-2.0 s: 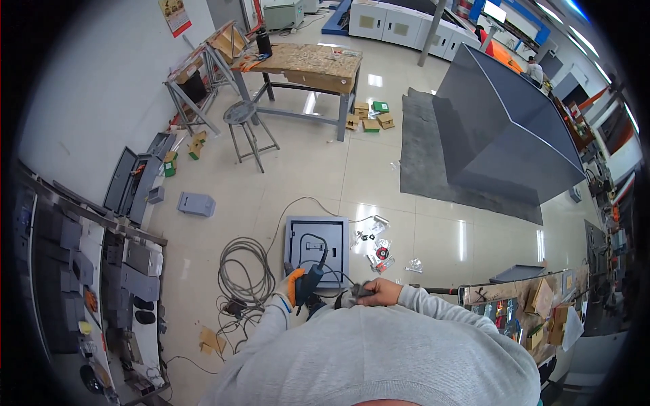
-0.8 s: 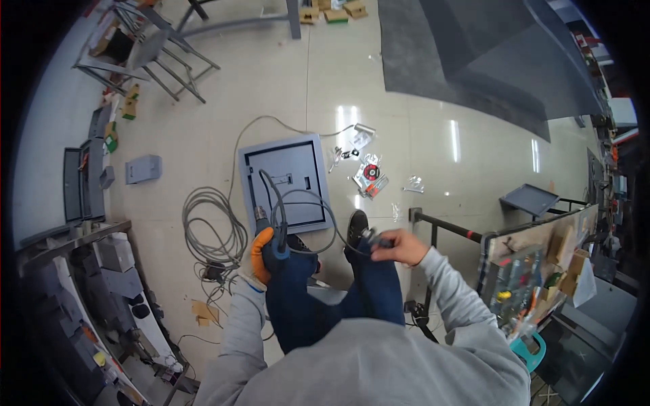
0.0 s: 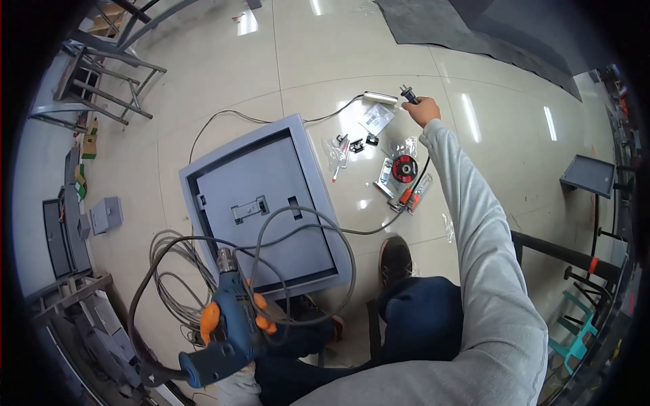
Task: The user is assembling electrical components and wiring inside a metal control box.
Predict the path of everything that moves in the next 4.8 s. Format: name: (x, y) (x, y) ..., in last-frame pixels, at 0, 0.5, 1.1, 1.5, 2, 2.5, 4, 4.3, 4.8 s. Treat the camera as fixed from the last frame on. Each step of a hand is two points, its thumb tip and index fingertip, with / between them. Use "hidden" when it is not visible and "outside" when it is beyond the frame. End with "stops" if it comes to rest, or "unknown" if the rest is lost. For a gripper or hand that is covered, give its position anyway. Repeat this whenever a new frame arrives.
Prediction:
blue corded electric drill: (235, 315) (238, 312) (237, 311) (238, 316) (238, 316) (240, 314) (382, 244) (382, 230) (385, 246)
black power plug with cord: (409, 95) (321, 121) (313, 87) (356, 82) (366, 97) hidden (369, 108) stops
white power strip: (381, 97) (381, 97) (342, 107) (354, 105) stops
left hand: (211, 308)/(247, 281) (213, 314)/(246, 282) (217, 312)/(245, 283) (214, 316)/(245, 288) (215, 320)/(246, 286) (215, 317)/(248, 285) (395, 226)/(399, 215) (403, 227)/(387, 213) (393, 244)/(374, 223)
right hand: (403, 105)/(411, 108) (327, 123)/(325, 118) (316, 98)/(318, 94) (360, 86)/(361, 85) (373, 91)/(375, 91) (362, 92)/(366, 92) (459, 374)/(488, 359) (468, 369)/(493, 356) (629, 250)/(627, 254)

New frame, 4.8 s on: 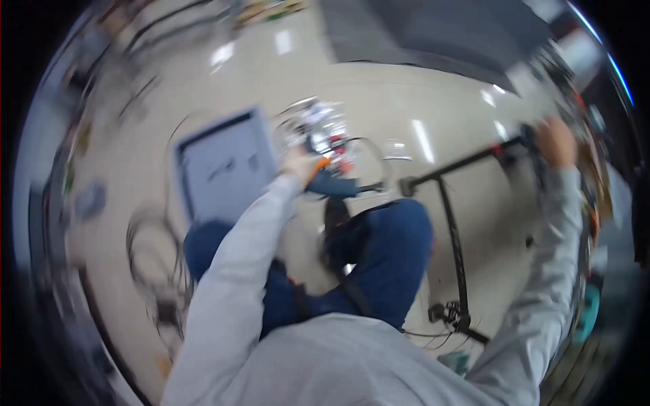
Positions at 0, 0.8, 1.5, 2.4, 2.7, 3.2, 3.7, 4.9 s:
blue corded electric drill: (319, 171) (320, 171) (319, 198) (279, 185) (289, 183) (287, 188) stops
metal twist drill bit: hidden hidden hidden (563, 116) (546, 123) (576, 137) hidden hidden
left hand: (323, 164)/(310, 157) (324, 156)/(315, 159) (321, 172)/(318, 176) (260, 157)/(282, 155) (277, 161)/(295, 158) (280, 170)/(293, 166) (279, 166)/(288, 165) (273, 170)/(280, 159)
right hand: (540, 130)/(543, 138) (555, 119)/(555, 120) (542, 106)/(546, 92) (564, 120)/(566, 112) (551, 128)/(553, 121) (583, 144)/(587, 145) (565, 147)/(571, 153) (575, 123)/(572, 122)

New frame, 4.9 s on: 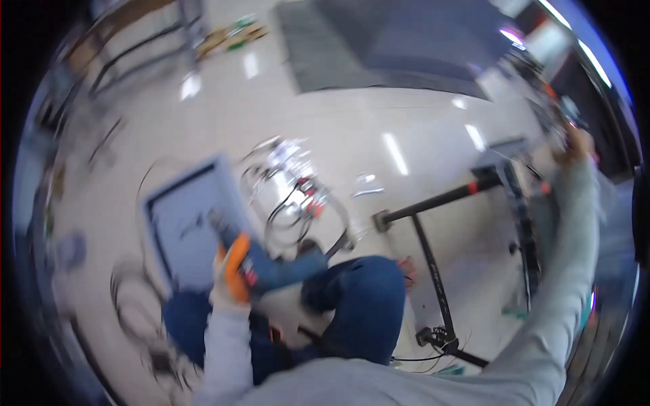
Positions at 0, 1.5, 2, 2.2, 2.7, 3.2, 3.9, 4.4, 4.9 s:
blue corded electric drill: (249, 262) (237, 282) (236, 294) (234, 294) (239, 295) stops
left hand: (236, 246)/(241, 233) (224, 285)/(206, 235) (220, 299)/(215, 253) (216, 293)/(213, 253) (224, 298)/(219, 256) (220, 293)/(215, 252) (211, 288)/(210, 253) (211, 280)/(210, 249) (217, 288)/(214, 267)
right hand: (553, 133)/(549, 132) (280, 275)/(262, 262) (282, 280)/(261, 270) (281, 282)/(260, 270) (285, 287)/(261, 272) (284, 288)/(259, 274) (282, 292)/(252, 273) (284, 289)/(262, 275) (283, 289)/(262, 276)

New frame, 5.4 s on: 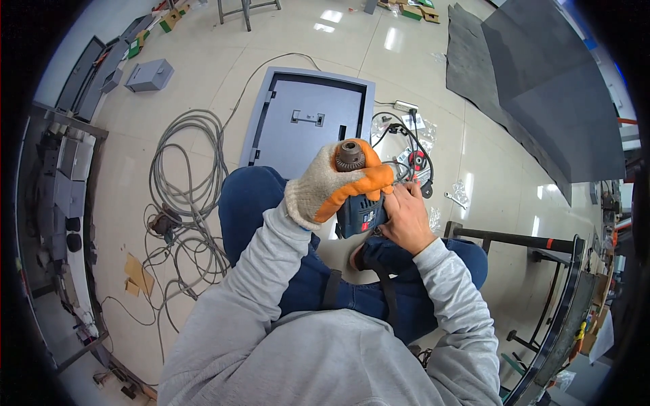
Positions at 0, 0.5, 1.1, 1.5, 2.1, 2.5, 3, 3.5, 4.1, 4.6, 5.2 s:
blue corded electric drill: (357, 201) (361, 202) (362, 204) (366, 207) (357, 203) (352, 198) (356, 199) (360, 203) (375, 229) (370, 228) (371, 224)
metal twist drill bit: (414, 172) (415, 170) (413, 170) (412, 175) (413, 181) (413, 181) (412, 178) (410, 172) (441, 129) (431, 117) (382, 145)
left hand: (381, 180)/(385, 165) (382, 187)/(387, 157) (386, 190)/(389, 158) (385, 184)/(390, 159) (380, 175)/(386, 158) (367, 156)/(373, 146) (376, 162)/(378, 154) (375, 167)/(377, 158) (401, 203)/(401, 196) (398, 202)/(398, 197) (399, 196)/(399, 193)
right hand: (383, 222)/(379, 193) (385, 221)/(380, 193) (383, 218)/(383, 196) (394, 229)/(388, 193) (384, 218)/(379, 203) (379, 223)/(376, 201) (382, 226)/(381, 203) (378, 227)/(379, 195) (424, 138)/(430, 122) (433, 126)/(425, 120) (381, 162)/(376, 157)

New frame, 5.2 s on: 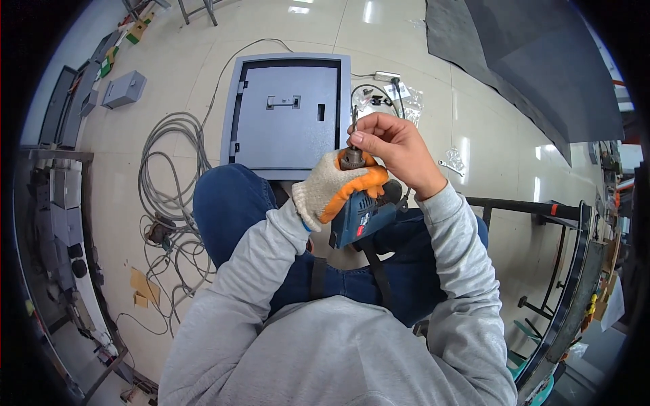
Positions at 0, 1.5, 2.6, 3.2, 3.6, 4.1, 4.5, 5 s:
blue corded electric drill: (353, 208) (330, 187) (334, 185) (336, 196) (346, 207) (350, 192) stops
metal twist drill bit: (354, 121) (309, 96) (316, 93) (333, 106) (348, 118) (321, 103) (318, 98) (312, 104)
left hand: (380, 174)/(380, 170) (345, 148)/(347, 142) (344, 139)/(345, 137) (357, 158)/(356, 152) (369, 165)/(365, 162) (360, 146)/(357, 144) (356, 148)/(351, 143) (353, 152)/(351, 149)
right hand: (355, 139)/(350, 134) (362, 216)/(354, 181) (364, 208)/(356, 186) (382, 190)/(372, 152) (358, 122)/(375, 101) (382, 215)/(373, 185) (377, 214)/(370, 187) (380, 208)/(376, 181)

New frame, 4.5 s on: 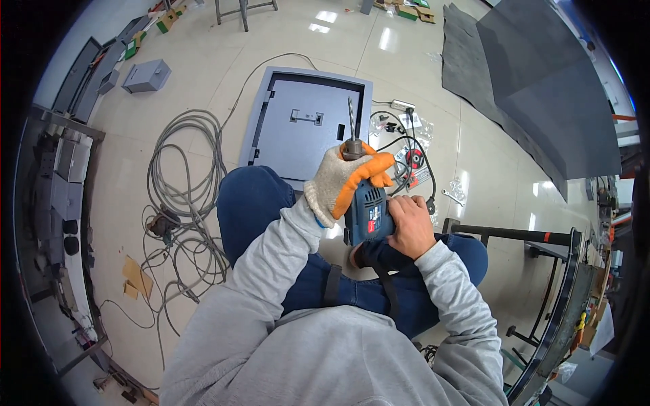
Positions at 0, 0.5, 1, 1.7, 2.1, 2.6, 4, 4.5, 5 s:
blue corded electric drill: (366, 203) (371, 204) (368, 203) (363, 203) (364, 205) (364, 201) (367, 194) (506, 141) (500, 143)
metal twist drill bit: (351, 118) (347, 121) (341, 121) (333, 123) (334, 125) (330, 121) (327, 117) (495, 58) (485, 81)
left hand: (385, 165)/(379, 161) (385, 168)/(382, 166) (381, 160)/(378, 165) (378, 164)/(369, 168) (379, 171)/(371, 172) (375, 163)/(365, 167) (354, 134)/(361, 140) (398, 186)/(398, 180) (397, 218)/(390, 204)
right hand: (388, 230)/(386, 205) (392, 225)/(392, 199) (391, 224)/(391, 199) (393, 227)/(394, 208) (393, 226)/(396, 212) (390, 217)/(390, 198) (397, 221)/(392, 188) (474, 174)/(487, 163) (483, 178)/(492, 174)

